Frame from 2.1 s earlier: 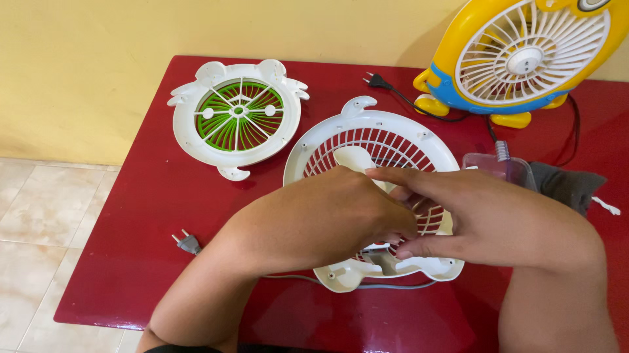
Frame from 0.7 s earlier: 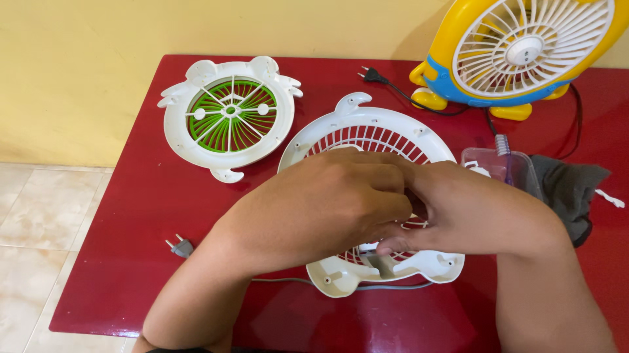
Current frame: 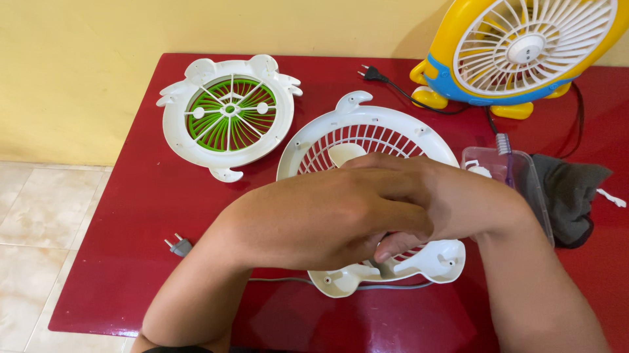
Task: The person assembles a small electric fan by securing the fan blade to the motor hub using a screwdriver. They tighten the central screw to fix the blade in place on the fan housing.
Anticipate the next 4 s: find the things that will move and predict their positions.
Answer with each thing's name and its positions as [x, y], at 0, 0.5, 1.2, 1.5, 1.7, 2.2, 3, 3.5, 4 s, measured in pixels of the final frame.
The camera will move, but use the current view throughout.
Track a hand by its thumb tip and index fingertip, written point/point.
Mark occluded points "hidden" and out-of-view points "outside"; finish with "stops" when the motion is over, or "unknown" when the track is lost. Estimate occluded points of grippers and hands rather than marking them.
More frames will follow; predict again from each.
left hand: [387, 254]/[416, 243] [370, 243]/[402, 236] [381, 242]/[406, 224] [378, 245]/[429, 237] [390, 254]/[431, 242] [392, 255]/[412, 225] [357, 243]/[418, 236] [363, 243]/[403, 233] [388, 239]/[385, 220]
right hand: [389, 260]/[352, 196] [396, 256]/[348, 185] [384, 274]/[361, 208] [418, 247]/[362, 164] [404, 255]/[352, 167] [388, 253]/[362, 208] [379, 265]/[337, 172] [380, 261]/[340, 166] [376, 270]/[369, 227]

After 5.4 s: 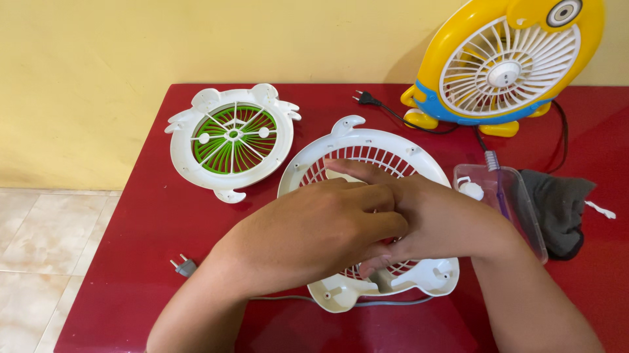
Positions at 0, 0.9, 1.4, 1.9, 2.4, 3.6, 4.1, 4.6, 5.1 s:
red and black screwdriver: hidden [383, 247] [384, 240] [380, 239] [378, 237] [377, 241] [376, 228] [369, 235] [363, 241]
left hand: [378, 259]/[391, 236] [381, 269]/[401, 250] [387, 268]/[405, 236] [380, 266]/[403, 232] [371, 263]/[403, 220] [383, 271]/[395, 225] [376, 263]/[392, 211] [376, 280]/[386, 214] [360, 267]/[383, 197]
right hand: [368, 274]/[337, 176] [368, 276]/[356, 191] [372, 261]/[361, 191] [376, 259]/[368, 187] [390, 260]/[369, 180] [373, 262]/[372, 171] [374, 261]/[374, 175] [379, 254]/[376, 172] [390, 255]/[374, 170]

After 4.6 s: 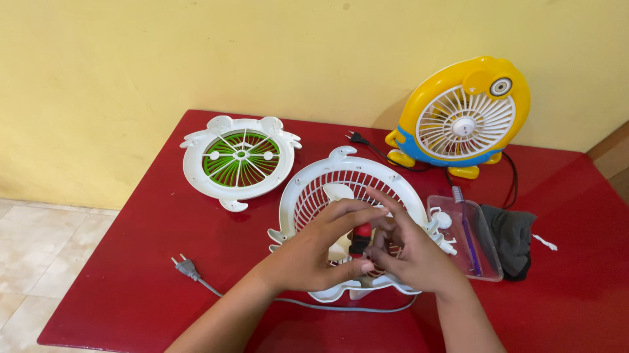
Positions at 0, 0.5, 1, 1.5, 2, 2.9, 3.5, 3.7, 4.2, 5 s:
red and black screwdriver: [361, 238] [356, 242] [360, 243] [364, 236] [359, 242] [356, 241] [363, 240] [353, 235] [358, 245] [396, 237]
white three-bladed fan propeller: [344, 200] [344, 200] [344, 200] [344, 200] [344, 200] [344, 200] [344, 200] [344, 200] [344, 200] [355, 221]
left hand: [366, 270]/[376, 216] [354, 258]/[375, 202] [356, 259]/[379, 205] [363, 260]/[374, 198] [364, 264]/[377, 203] [363, 263]/[374, 213] [366, 261]/[379, 226] [368, 259]/[365, 228] [358, 269]/[375, 240] [350, 222]/[350, 218]
right hand: [367, 258]/[367, 191] [376, 260]/[366, 188] [371, 262]/[372, 187] [366, 259]/[375, 189] [364, 266]/[371, 186] [369, 261]/[363, 188] [374, 261]/[364, 195] [369, 263]/[360, 194] [361, 264]/[354, 198] [376, 249]/[384, 198]

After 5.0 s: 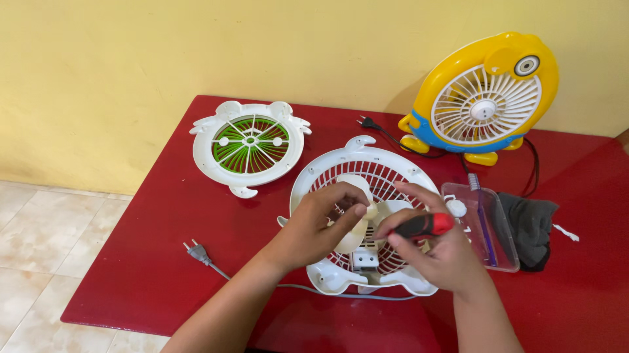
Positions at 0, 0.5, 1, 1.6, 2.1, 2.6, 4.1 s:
red and black screwdriver: [413, 227] [452, 196] [442, 201] [416, 210] [398, 195] [391, 199] [383, 206]
white three-bladed fan propeller: [369, 210] [367, 207] [367, 207] [369, 204] [363, 210] stops
left hand: [364, 210]/[364, 206] [359, 230]/[363, 207] [355, 229]/[364, 203] [367, 235]/[368, 199] [364, 238]/[365, 204] [358, 239]/[361, 205] [362, 240]/[351, 220]
right hand: [390, 239]/[401, 186] [471, 203]/[465, 184] [444, 196]/[467, 180] [409, 212]/[431, 192] [386, 211]/[392, 185] [382, 207]/[390, 187] [374, 192]/[357, 213]

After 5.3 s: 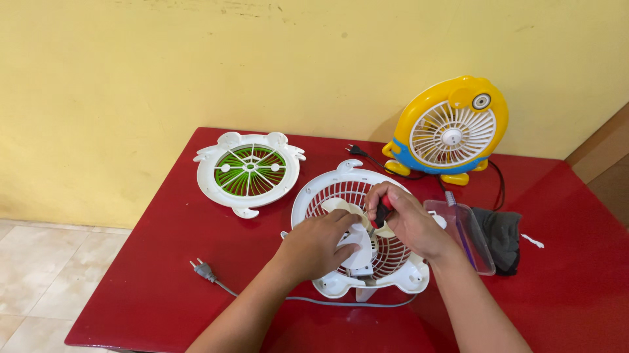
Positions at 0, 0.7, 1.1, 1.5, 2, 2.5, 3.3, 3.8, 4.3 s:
red and black screwdriver: [380, 215] [389, 214] [379, 207] [373, 219] [375, 219] [374, 224] stops
right hand: [392, 187]/[375, 205] [383, 193]/[392, 196] [368, 188]/[380, 190] [370, 179]/[383, 185] [372, 231]/[367, 216] [367, 208]/[392, 214] [380, 226]/[374, 214] [368, 223]/[377, 217] [368, 208]/[389, 212]

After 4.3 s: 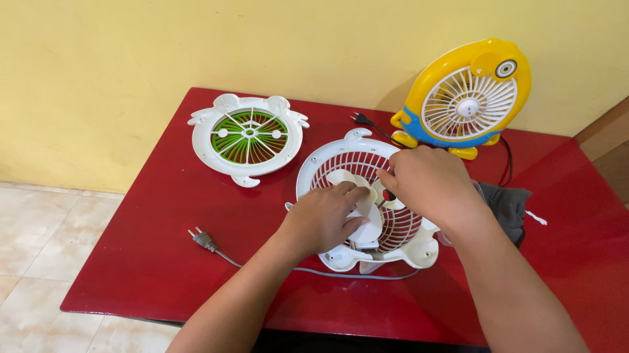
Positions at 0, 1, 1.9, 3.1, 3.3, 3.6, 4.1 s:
red and black screwdriver: [387, 194] [386, 181] [407, 176] [385, 195] [384, 188] [391, 179] [390, 188]
right hand: [380, 177]/[401, 182] [375, 193]/[384, 171] [394, 183]/[403, 173] [383, 206]/[388, 193] [375, 197]/[387, 183] [378, 178]/[399, 171] [381, 197]/[369, 188]

